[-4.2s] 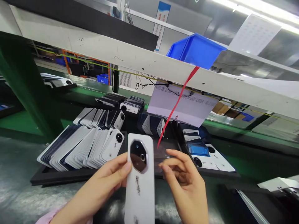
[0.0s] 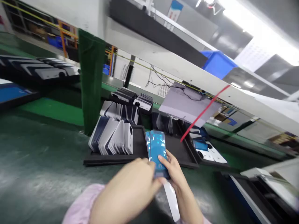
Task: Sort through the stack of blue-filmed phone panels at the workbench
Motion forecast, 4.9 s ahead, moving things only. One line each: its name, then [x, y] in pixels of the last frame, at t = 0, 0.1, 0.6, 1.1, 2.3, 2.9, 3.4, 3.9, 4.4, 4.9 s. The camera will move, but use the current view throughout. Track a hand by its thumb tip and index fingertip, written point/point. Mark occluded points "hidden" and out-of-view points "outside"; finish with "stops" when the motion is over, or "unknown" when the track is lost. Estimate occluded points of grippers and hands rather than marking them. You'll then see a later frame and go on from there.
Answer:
stack of blue-filmed phone panels: [157, 153] [164, 168] [146, 177] [148, 181] [148, 178] [148, 177] [148, 177] [148, 177] [151, 176] [144, 174]
left hand: [156, 169]/[158, 163] [158, 176]/[158, 164] [145, 169]/[155, 177] [144, 182]/[151, 183] [145, 178]/[145, 173] [143, 177]/[143, 171] [143, 176]/[145, 171] [144, 177]/[144, 169] [145, 176]/[144, 169] [144, 174]/[143, 169]
right hand: [157, 153]/[155, 149] [164, 167]/[162, 157] [148, 186]/[151, 168] [152, 184]/[154, 177] [162, 179]/[160, 172] [161, 178]/[160, 171] [161, 178]/[159, 171] [161, 178]/[160, 171] [166, 175]/[165, 167] [176, 173]/[174, 170]

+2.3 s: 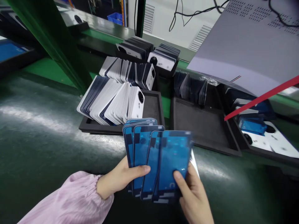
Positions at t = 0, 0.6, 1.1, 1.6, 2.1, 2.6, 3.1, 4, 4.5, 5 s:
stack of blue-filmed phone panels: [156, 162] [156, 160] [156, 160] [156, 161] [161, 160] [151, 157] [147, 153] [160, 162] [162, 163] [164, 163]
left hand: [149, 165]/[151, 156] [147, 162]/[150, 152] [147, 161]/[152, 154] [148, 164]/[152, 150] [150, 163]/[152, 150] [149, 159]/[150, 150] [145, 153]/[149, 147] [146, 156]/[150, 149] [151, 162]/[152, 153] [149, 159]/[149, 153]
right hand: [177, 168]/[176, 155] [176, 165]/[176, 153] [175, 166]/[175, 153] [176, 167]/[176, 155] [185, 165]/[185, 151] [204, 166]/[201, 159] [202, 163]/[203, 153] [175, 169]/[185, 150] [184, 168]/[192, 149] [189, 168]/[200, 149]

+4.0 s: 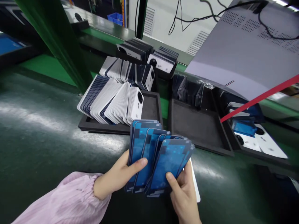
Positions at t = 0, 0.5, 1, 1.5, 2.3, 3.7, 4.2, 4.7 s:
stack of blue-filmed phone panels: [158, 161] [160, 162] [162, 161] [165, 162] [162, 162] hidden hidden [150, 152]
left hand: [146, 154]/[149, 148] [150, 160]/[151, 151] [148, 157]/[148, 151] [149, 157]/[151, 153] [149, 155]/[153, 149] unknown
right hand: [172, 167]/[182, 150] [181, 166]/[189, 149] [186, 166]/[196, 149] [188, 164]/[199, 148] [172, 163]/[189, 146] unknown

